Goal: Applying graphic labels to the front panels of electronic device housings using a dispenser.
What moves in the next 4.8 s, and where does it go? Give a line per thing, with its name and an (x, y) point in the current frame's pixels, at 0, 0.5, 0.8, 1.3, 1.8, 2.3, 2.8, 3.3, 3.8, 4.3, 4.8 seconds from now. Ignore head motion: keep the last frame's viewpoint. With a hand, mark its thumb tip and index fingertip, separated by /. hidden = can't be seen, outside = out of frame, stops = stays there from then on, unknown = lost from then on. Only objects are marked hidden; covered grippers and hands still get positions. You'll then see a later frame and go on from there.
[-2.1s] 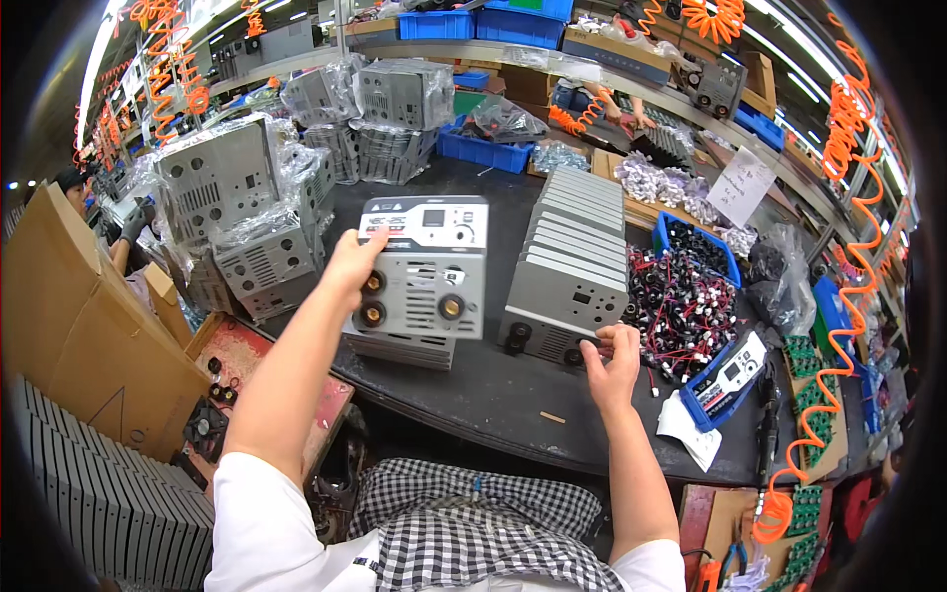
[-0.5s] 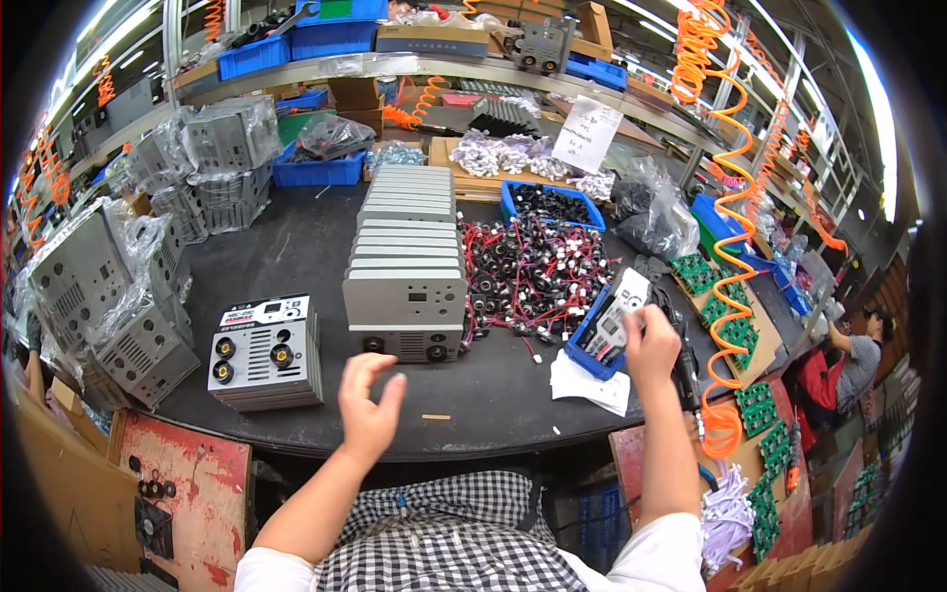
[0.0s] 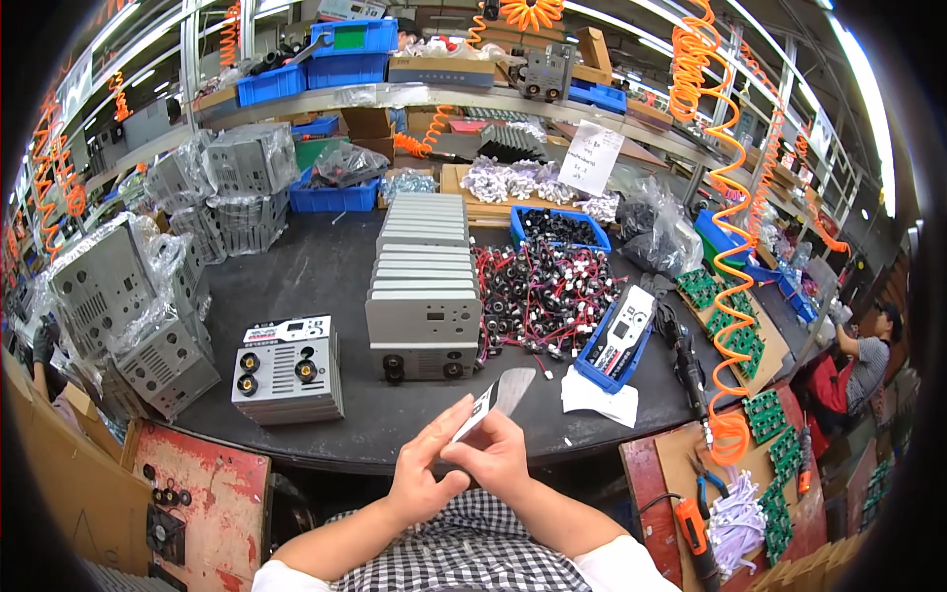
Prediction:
printed graphic label: (485, 407) (474, 404) (499, 413) (408, 365) (432, 370) (421, 372) (430, 334) (431, 322) (429, 320) stops
left hand: (474, 479)/(468, 406) (457, 465)/(457, 405) (441, 433)/(454, 417) (348, 378)/(360, 373) (392, 419)/(397, 409) (451, 442)/(427, 411) (381, 340)/(378, 344) (381, 329)/(379, 338) stops
right hand: (445, 442)/(454, 434) (445, 439)/(453, 438) (459, 436)/(467, 441) (627, 426)/(619, 415) (626, 408)/(637, 395) (458, 423)/(463, 416) (487, 349)/(493, 346) (482, 330)/(488, 330) (482, 328)/(487, 330) (476, 323)/(485, 328) (473, 321)/(482, 327)

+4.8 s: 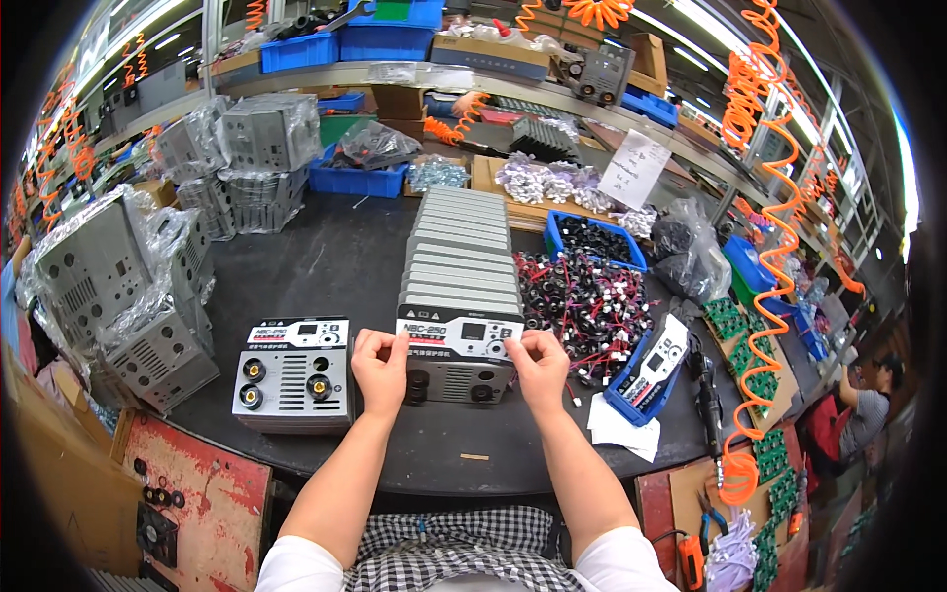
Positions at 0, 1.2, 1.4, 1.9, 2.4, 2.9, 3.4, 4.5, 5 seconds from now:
grey metal front panel: (456, 363) (348, 364) (290, 349) (302, 364) (301, 365) (291, 361) (309, 265) (304, 249) (297, 250)
stack of labelled panels: (296, 403) (296, 403) (296, 403) (296, 403) (296, 403) (299, 394) (316, 294) (316, 275) (305, 275)
printed graphic label: (457, 336) (359, 305) (289, 299) (301, 325) (304, 328) (300, 323) (338, 261) (325, 253) (323, 251)
left hand: (404, 334)/(397, 350) (307, 315)/(290, 323) (255, 316)/(236, 305) (281, 354)/(268, 334) (271, 353)/(252, 331) (366, 414)/(273, 416) (292, 339)/(274, 305) (308, 271)/(285, 248) (383, 209)/(404, 226)
right hand: (509, 342)/(518, 350) (478, 371)/(497, 342) (465, 373)/(474, 348) (463, 389)/(467, 373) (461, 393)/(463, 379) (461, 399)/(464, 384) (452, 404)/(454, 387) (446, 411)/(451, 398) (465, 392)/(486, 367)

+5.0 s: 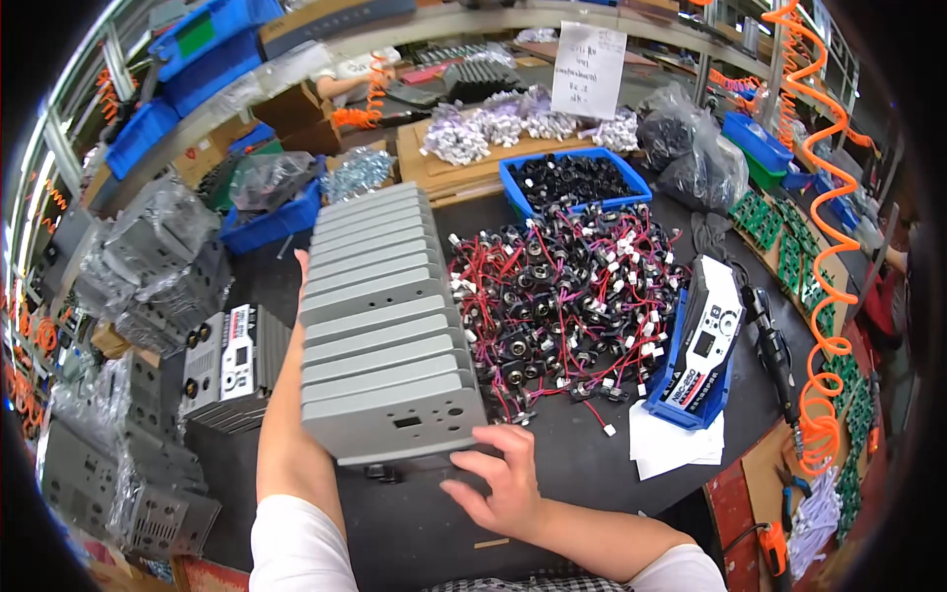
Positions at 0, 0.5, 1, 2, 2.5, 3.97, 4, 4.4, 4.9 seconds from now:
grey metal front panel: (397, 437) (416, 476) (473, 525) (473, 575) stops
row of nested grey panels: (380, 318) (389, 350) (419, 415) stops
printed graphic label: (704, 340) (704, 340) (704, 340) (705, 326) (695, 330) outside outside (348, 569) outside
left hand: (299, 251)/(336, 255) (308, 272)/(331, 281) (314, 340)/(329, 337) (419, 549)/(399, 530) (386, 573)/(373, 568) outside outside outside outside
right hand: (448, 481)/(459, 455) (456, 484)/(503, 410) (518, 523)/(550, 467) (678, 357)/(708, 311) (722, 325)/(737, 311) outside outside (704, 442)/(697, 430) (713, 422)/(704, 408)

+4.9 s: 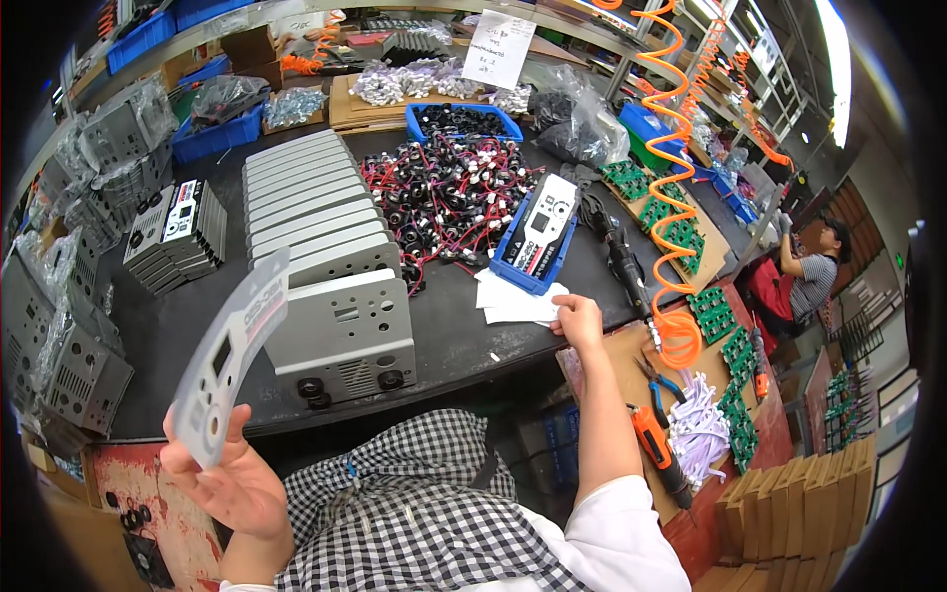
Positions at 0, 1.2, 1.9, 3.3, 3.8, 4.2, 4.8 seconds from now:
grey metal front panel: (343, 343) (343, 343) (343, 343) (236, 385) (192, 371) stops
printed graphic label: (229, 357) (343, 344) (346, 319) (224, 341) (186, 338) stops
left hand: (198, 471)/(199, 432) (279, 365)/(279, 368) (285, 342)/(281, 357) (175, 375)/(186, 382) (232, 345)/(206, 322) (312, 357)/(295, 355) (310, 351)/(299, 351)
right hand: (565, 309)/(557, 299) (418, 344)/(431, 341) (418, 317)/(429, 321) (378, 350)/(392, 336) (418, 333)/(431, 303) (414, 331)/(427, 310) (418, 316)/(432, 306)

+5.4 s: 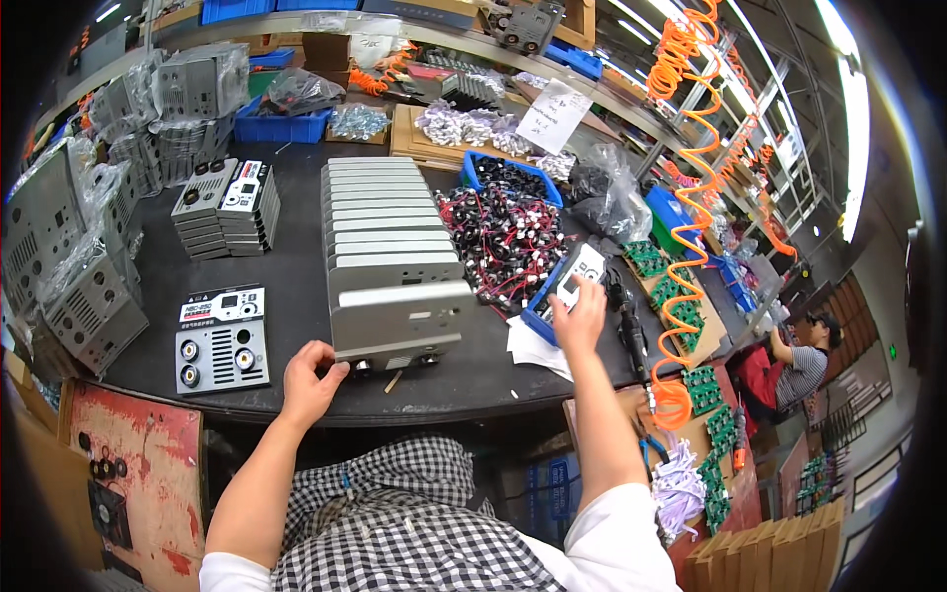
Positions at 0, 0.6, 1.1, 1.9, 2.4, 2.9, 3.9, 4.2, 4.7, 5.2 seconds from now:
printed graphic label: (574, 281) (572, 289) (574, 288) (443, 404) (426, 397) (433, 404) (432, 391) (423, 392) (432, 397) (442, 407)
left hand: (346, 362)/(332, 363) (333, 359)/(325, 351) (327, 380)/(315, 368) (409, 511)/(419, 402) (365, 484)/(408, 399) (346, 499)/(409, 408) (358, 446)/(415, 394) (358, 463)/(406, 390) (358, 451)/(414, 398) (399, 450)/(409, 403)
right hand: (552, 300)/(576, 279) (587, 288)/(604, 265) (602, 267)/(608, 265) (401, 451)/(412, 440) (390, 449)/(410, 445) (390, 458)/(398, 459) (405, 435)/(406, 434) (396, 436)/(405, 437) stops

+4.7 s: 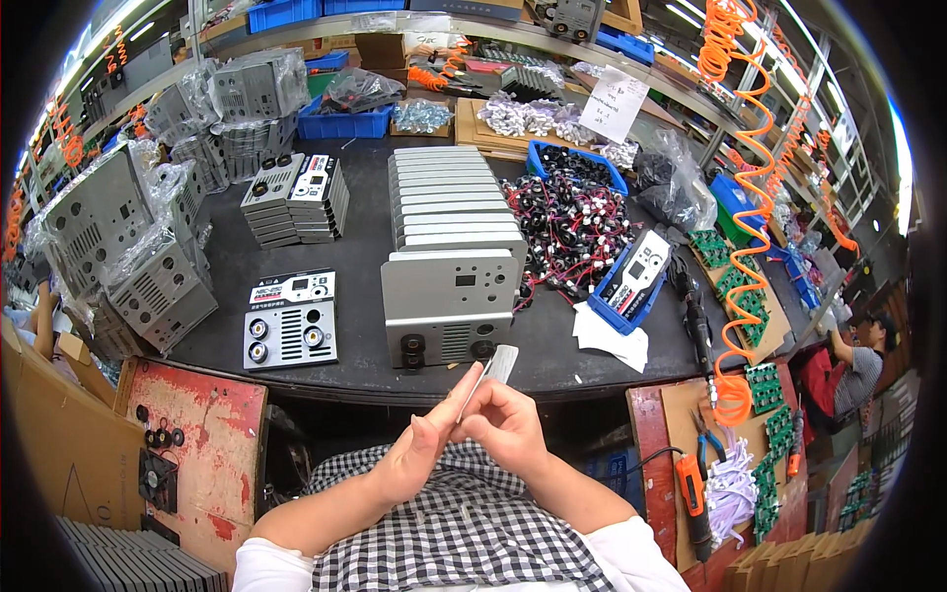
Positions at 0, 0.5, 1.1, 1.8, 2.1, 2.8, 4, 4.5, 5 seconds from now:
printed graphic label: (493, 373) (504, 383) (455, 404) (414, 324) (407, 329) (417, 350) (456, 289) (454, 292) (447, 289)
left hand: (414, 417)/(475, 373) (455, 422)/(469, 379) (415, 385)/(416, 395) (322, 352)/(338, 341) (350, 394)/(355, 379) (413, 400)/(384, 377) (397, 300)/(389, 311) (395, 299)/(388, 314) (391, 299)/(381, 314)
right hand: (458, 417)/(462, 418) (457, 415)/(466, 415) (468, 397)/(470, 370) (642, 355)/(640, 343) (631, 347)/(649, 333) (484, 379)/(488, 375) (512, 298)/(517, 305) (510, 296)/(517, 305) (504, 294)/(511, 304)

